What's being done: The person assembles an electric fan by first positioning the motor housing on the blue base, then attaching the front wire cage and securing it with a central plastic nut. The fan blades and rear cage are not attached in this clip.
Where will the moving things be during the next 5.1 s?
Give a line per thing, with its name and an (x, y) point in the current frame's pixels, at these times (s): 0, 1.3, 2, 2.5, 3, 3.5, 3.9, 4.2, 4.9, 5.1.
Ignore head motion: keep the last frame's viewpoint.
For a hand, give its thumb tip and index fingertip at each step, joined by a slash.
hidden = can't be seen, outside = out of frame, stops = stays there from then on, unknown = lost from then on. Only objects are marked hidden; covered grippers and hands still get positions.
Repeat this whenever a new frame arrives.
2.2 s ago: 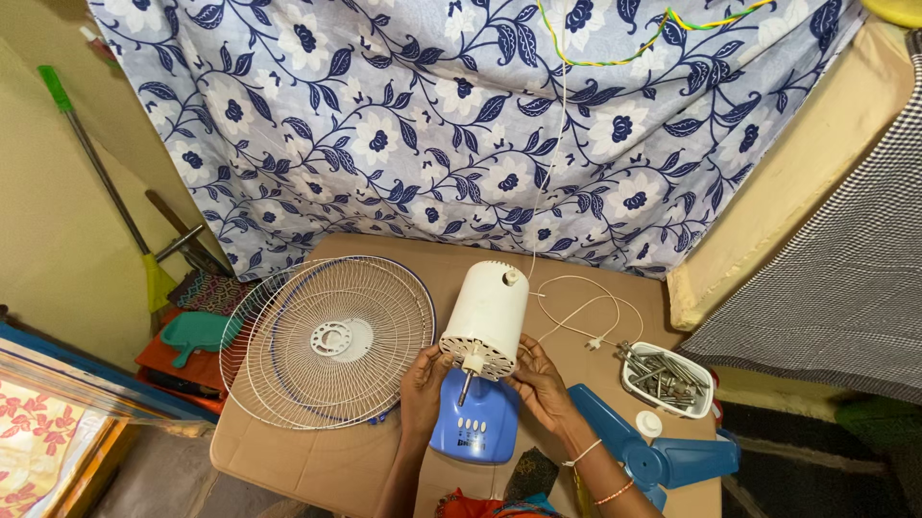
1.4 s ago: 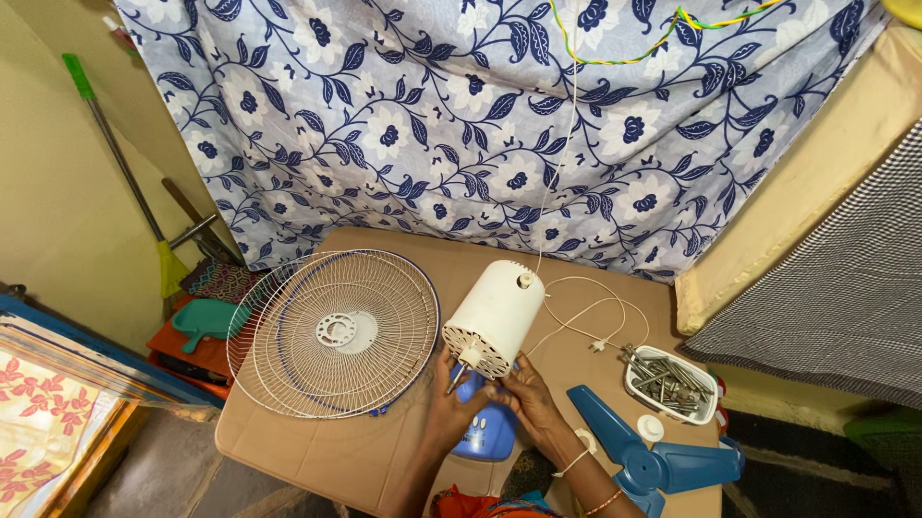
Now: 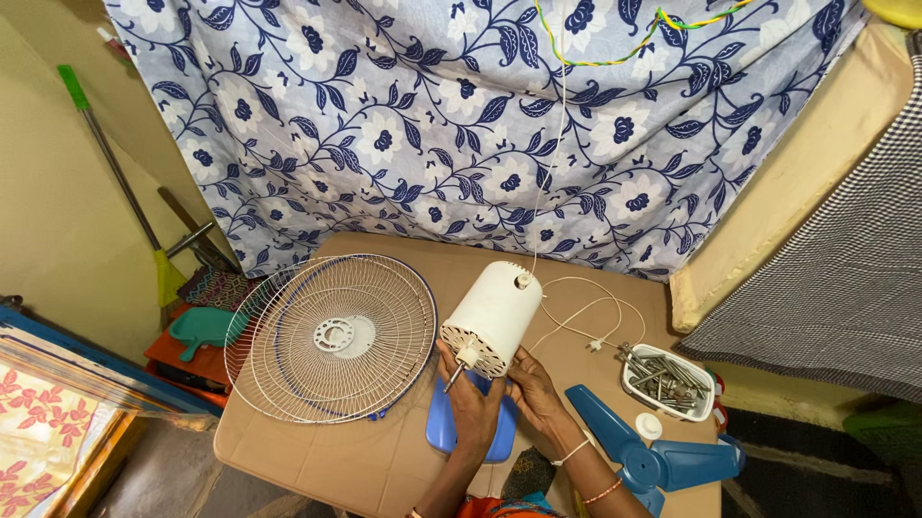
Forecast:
left hand: (502, 374)/(437, 341) (502, 376)/(441, 338) (503, 373)/(437, 342) (510, 370)/(438, 336) (509, 372)/(442, 341) (508, 381)/(452, 345) (520, 384)/(439, 343) (526, 370)/(440, 334) stops
right hand: (505, 361)/(497, 339) (528, 349)/(546, 277) (517, 346)/(479, 293) (517, 362)/(493, 361) (509, 364)/(466, 362) (507, 361)/(454, 346) unknown

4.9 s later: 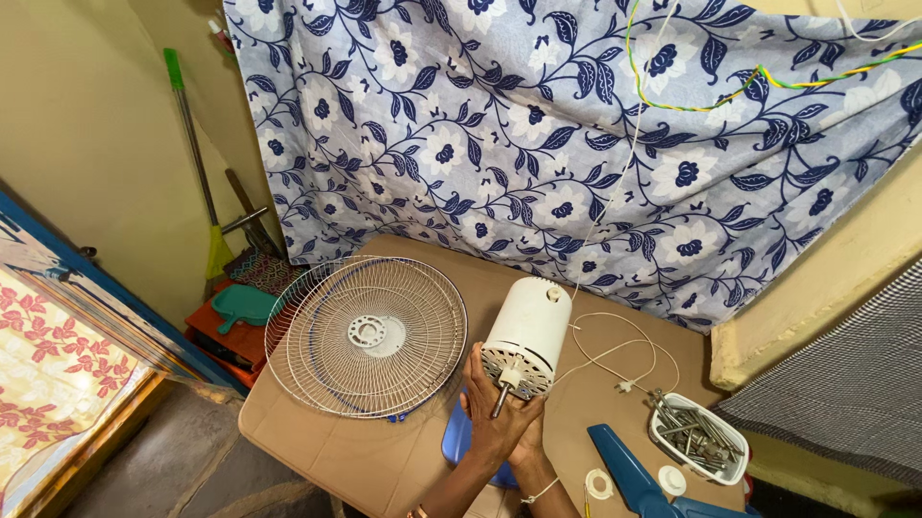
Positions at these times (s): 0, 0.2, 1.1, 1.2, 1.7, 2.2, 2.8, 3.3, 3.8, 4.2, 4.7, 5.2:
left hand: (541, 399)/(475, 347) (544, 398)/(474, 345) (568, 396)/(507, 336) (559, 390)/(514, 334) (553, 388)/(516, 338) (552, 389)/(515, 335) (553, 391)/(506, 324) (537, 386)/(527, 307) (530, 364)/(558, 284) (534, 368)/(563, 273) (478, 357)/(480, 330) (496, 384)/(494, 372)

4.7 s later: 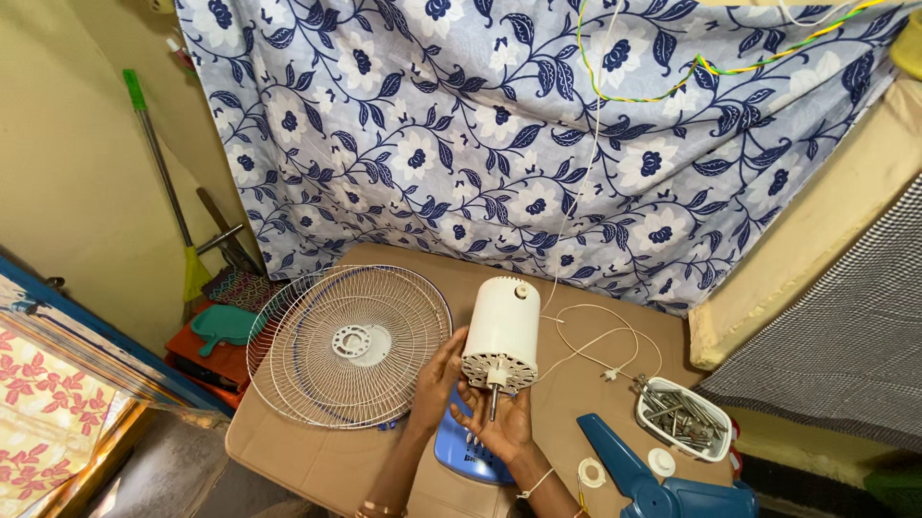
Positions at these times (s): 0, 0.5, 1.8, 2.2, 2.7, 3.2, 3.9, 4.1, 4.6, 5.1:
left hand: (460, 359)/(462, 332) (481, 384)/(478, 373) (472, 379)/(479, 363) (478, 390)/(458, 355) (524, 401)/(454, 344) (526, 404)/(453, 348) (532, 397)/(455, 354) (522, 402)/(455, 360) (520, 397)/(467, 365) (517, 395)/(468, 365)
right hand: (530, 376)/(479, 366) (527, 377)/(477, 375) (558, 291)/(519, 283) (564, 289)/(519, 286) (546, 289)/(517, 283) (543, 286)/(515, 280) (518, 329)/(547, 287) (514, 323)/(545, 283) (513, 327)/(542, 286) (514, 330)/(544, 292)

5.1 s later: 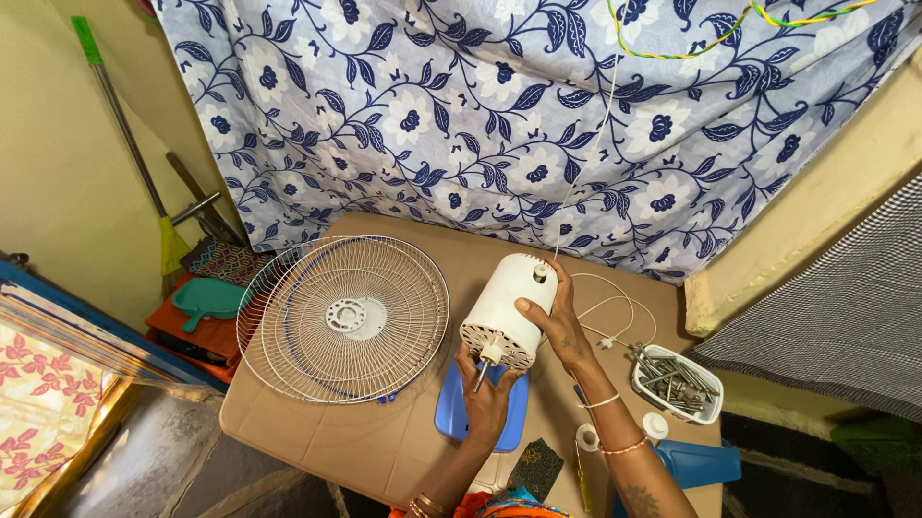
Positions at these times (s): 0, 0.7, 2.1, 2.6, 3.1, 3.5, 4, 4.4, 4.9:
left hand: (522, 367)/(470, 339) (503, 361)/(483, 336) (478, 360)/(476, 343) (484, 354)/(477, 342) (489, 359)/(489, 350) (495, 359)/(499, 352) (493, 361)/(480, 325) (492, 359)/(484, 331) (490, 359)/(488, 331)

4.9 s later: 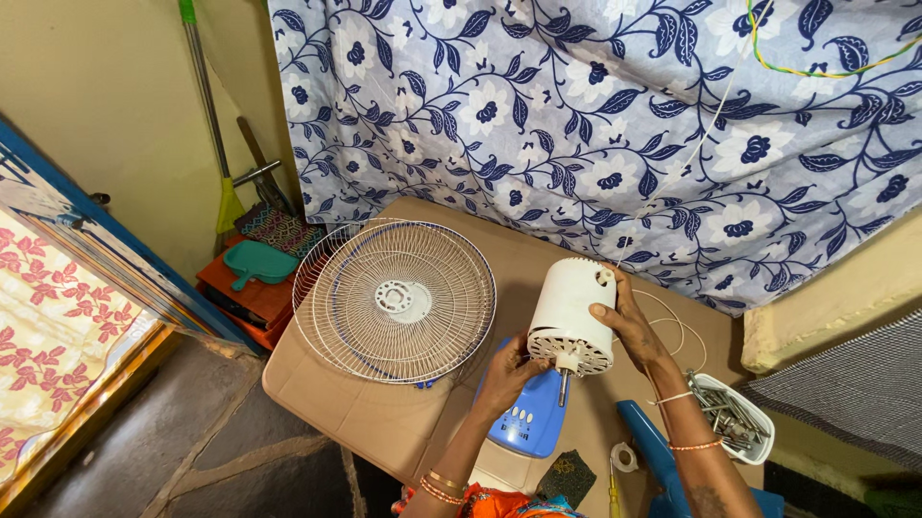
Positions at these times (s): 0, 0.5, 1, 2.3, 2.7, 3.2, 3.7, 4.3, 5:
left hand: (548, 362)/(546, 334) (542, 359)/(531, 323) (541, 347)/(537, 327) (547, 344)/(543, 314) (549, 368)/(528, 318) (541, 364)/(542, 343) stops
right hand: (594, 308)/(602, 267) (606, 304)/(617, 274) (607, 309)/(604, 288) (607, 311)/(612, 291) (601, 310)/(607, 277) (598, 308)/(602, 282) (602, 311)/(606, 282) (601, 307)/(604, 284) (605, 294)/(599, 285)

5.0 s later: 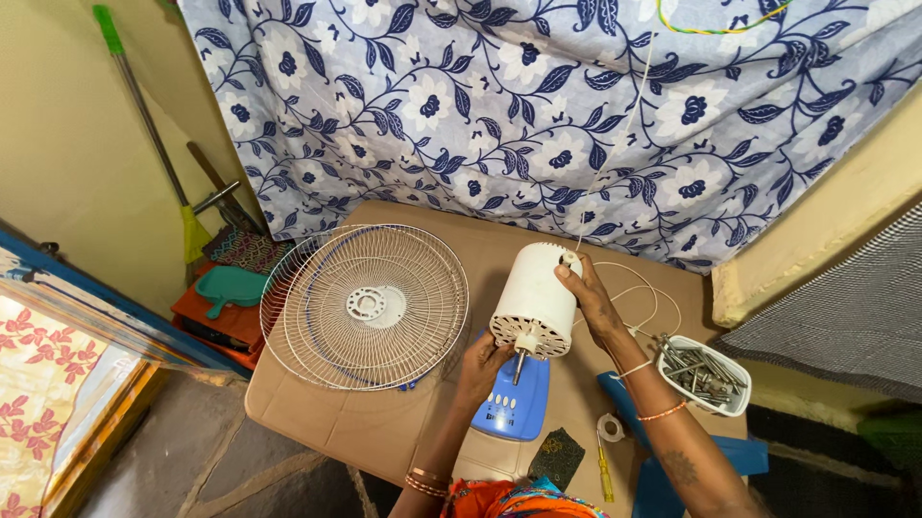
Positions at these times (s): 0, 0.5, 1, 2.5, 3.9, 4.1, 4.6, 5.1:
white fan motor housing: (536, 299) (534, 297) (535, 296) (523, 298) (521, 305) (523, 306) (519, 305) (515, 304)
left hand: (510, 344)/(514, 333) (525, 353)/(518, 330) (529, 359)/(509, 331) (501, 344)/(503, 301) (501, 365)/(512, 295) (488, 368)/(500, 266) (495, 356)/(508, 268) (489, 359)/(502, 269)
right hand: (561, 271)/(557, 262) (558, 269)/(555, 261) (566, 271)/(573, 248) (527, 350)/(546, 324) (528, 351)/(549, 314) (525, 348)/(546, 312) (512, 347)/(543, 304) (509, 343)/(540, 303)

